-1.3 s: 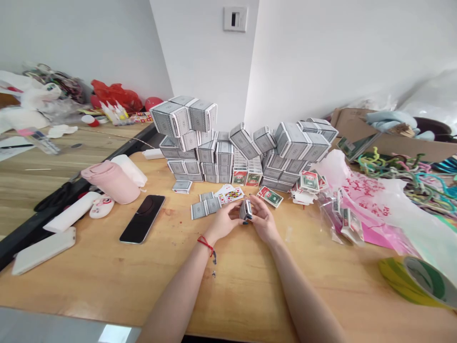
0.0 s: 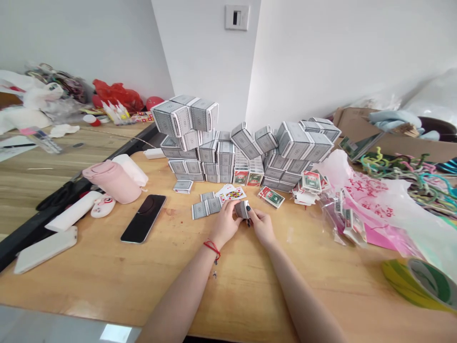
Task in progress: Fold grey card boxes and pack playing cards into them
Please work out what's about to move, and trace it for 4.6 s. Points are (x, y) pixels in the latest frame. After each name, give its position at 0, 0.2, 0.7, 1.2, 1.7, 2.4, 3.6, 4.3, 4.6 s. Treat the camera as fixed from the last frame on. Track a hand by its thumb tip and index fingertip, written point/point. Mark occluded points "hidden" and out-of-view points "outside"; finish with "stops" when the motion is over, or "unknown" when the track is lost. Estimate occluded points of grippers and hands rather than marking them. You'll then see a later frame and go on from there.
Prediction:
folded grey card box piece: (243, 210) (243, 210) (241, 208) (243, 210) (242, 213) (239, 217) stops
left hand: (240, 218)/(242, 203) (240, 219)/(242, 204) (236, 216)/(240, 202) (239, 219)/(244, 203) (238, 209)/(240, 210) (239, 208)/(240, 212) (244, 212)/(243, 219) (244, 209)/(239, 221) (240, 206)/(240, 220)
right hand: (249, 209)/(246, 219) (249, 209)/(248, 222) (243, 214)/(240, 211) (245, 215)/(245, 216) (243, 218)/(240, 218) (240, 220)/(238, 222) (248, 208)/(244, 220) stops

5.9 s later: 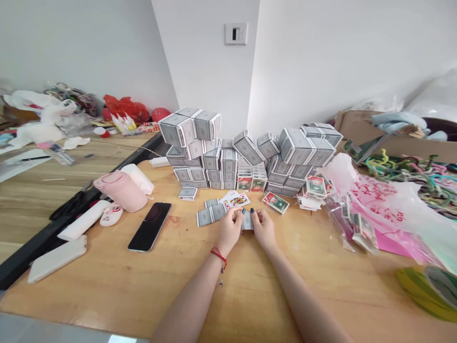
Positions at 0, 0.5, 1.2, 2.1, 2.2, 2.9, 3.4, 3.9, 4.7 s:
grey-backed picture playing card: (240, 201) (240, 201) (247, 201) (261, 206) (261, 207) (260, 207) (255, 218) (248, 210) (249, 214)
grey-backed playing card: hidden hidden (235, 198) (238, 203) (236, 201) (236, 206) (243, 209) (241, 203) (243, 210)
left hand: (243, 214)/(244, 212) (236, 214)/(236, 201) (235, 209)/(239, 208) (234, 209)/(237, 204) (232, 208)/(235, 202) (229, 210)/(237, 211) (240, 212)/(242, 208) (237, 210)/(236, 199) (240, 212)/(239, 211)
right hand: (252, 211)/(251, 217) (262, 213)/(263, 207) (257, 212)/(262, 203) (265, 208)/(270, 208) (265, 208)/(270, 208) (264, 207)/(265, 209) (260, 220)/(256, 214) (252, 215)/(250, 210) (254, 213)/(252, 215)

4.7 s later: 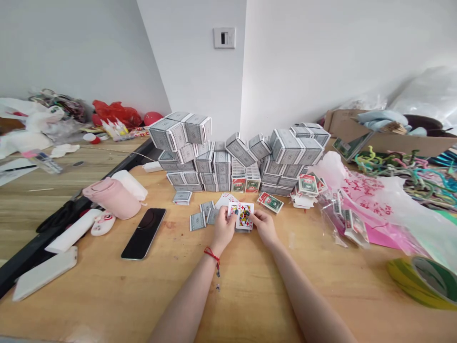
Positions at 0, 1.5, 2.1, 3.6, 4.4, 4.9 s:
grey-backed playing card: (238, 212) (242, 216) (242, 215) (248, 217) (246, 221) (246, 221)
left hand: (235, 215)/(234, 213) (236, 214)/(237, 222) (237, 217)/(233, 225) (242, 222)/(244, 220) (237, 218)/(234, 226) (236, 215)/(236, 228)

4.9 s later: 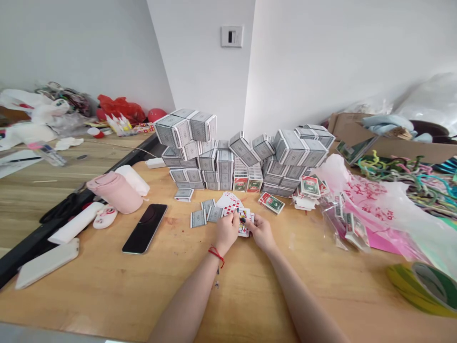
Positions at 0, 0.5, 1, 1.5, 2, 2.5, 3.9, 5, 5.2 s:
grey-backed picture playing card: (244, 223) (238, 217) (238, 218) (239, 220) (239, 221) (240, 221) (238, 217) stops
left hand: (237, 214)/(236, 227) (231, 212)/(233, 217) (232, 213)/(234, 219) (234, 213)/(234, 222) (234, 212)/(233, 223) (236, 214)/(236, 221) (233, 214)/(234, 222) stops

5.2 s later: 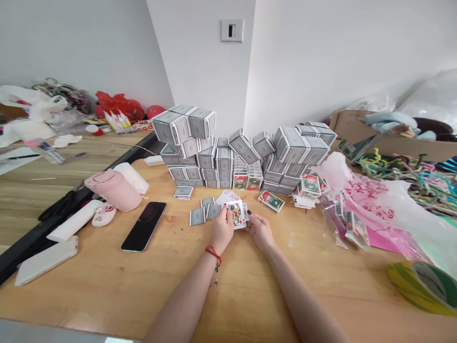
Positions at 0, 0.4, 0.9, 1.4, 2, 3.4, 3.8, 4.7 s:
grey-backed picture playing card: (237, 214) (239, 217) (242, 218) (241, 222) (245, 219) (242, 222) stops
grey-backed playing card: (240, 213) (240, 216) (242, 218) (242, 221) (245, 218) (242, 221) stops
left hand: (230, 211)/(231, 219) (233, 212)/(234, 222) (240, 214)/(241, 219) (243, 216)/(240, 213) (237, 213)/(241, 218) (234, 214)/(238, 209) (235, 215)/(239, 210) (235, 214)/(241, 215)
right hand: (248, 214)/(242, 217) (247, 218)/(245, 218) (245, 218)/(249, 220) (240, 221)/(244, 225) (249, 213)/(254, 221) (248, 214)/(249, 215) (247, 216)/(248, 212) (248, 217)/(248, 218)

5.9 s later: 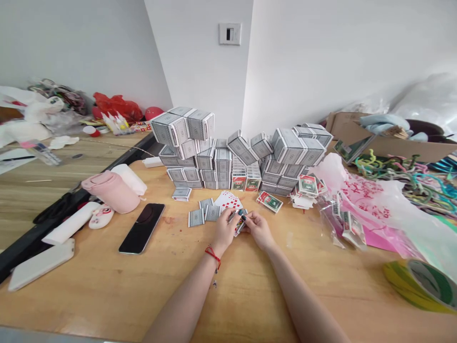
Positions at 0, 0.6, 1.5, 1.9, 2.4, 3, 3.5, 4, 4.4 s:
left hand: (239, 214)/(240, 215) (237, 216)/(236, 223) (236, 217)/(235, 217) (243, 218)/(242, 217) (238, 215)/(238, 220) (234, 215)/(239, 209) (230, 217)/(234, 220) stops

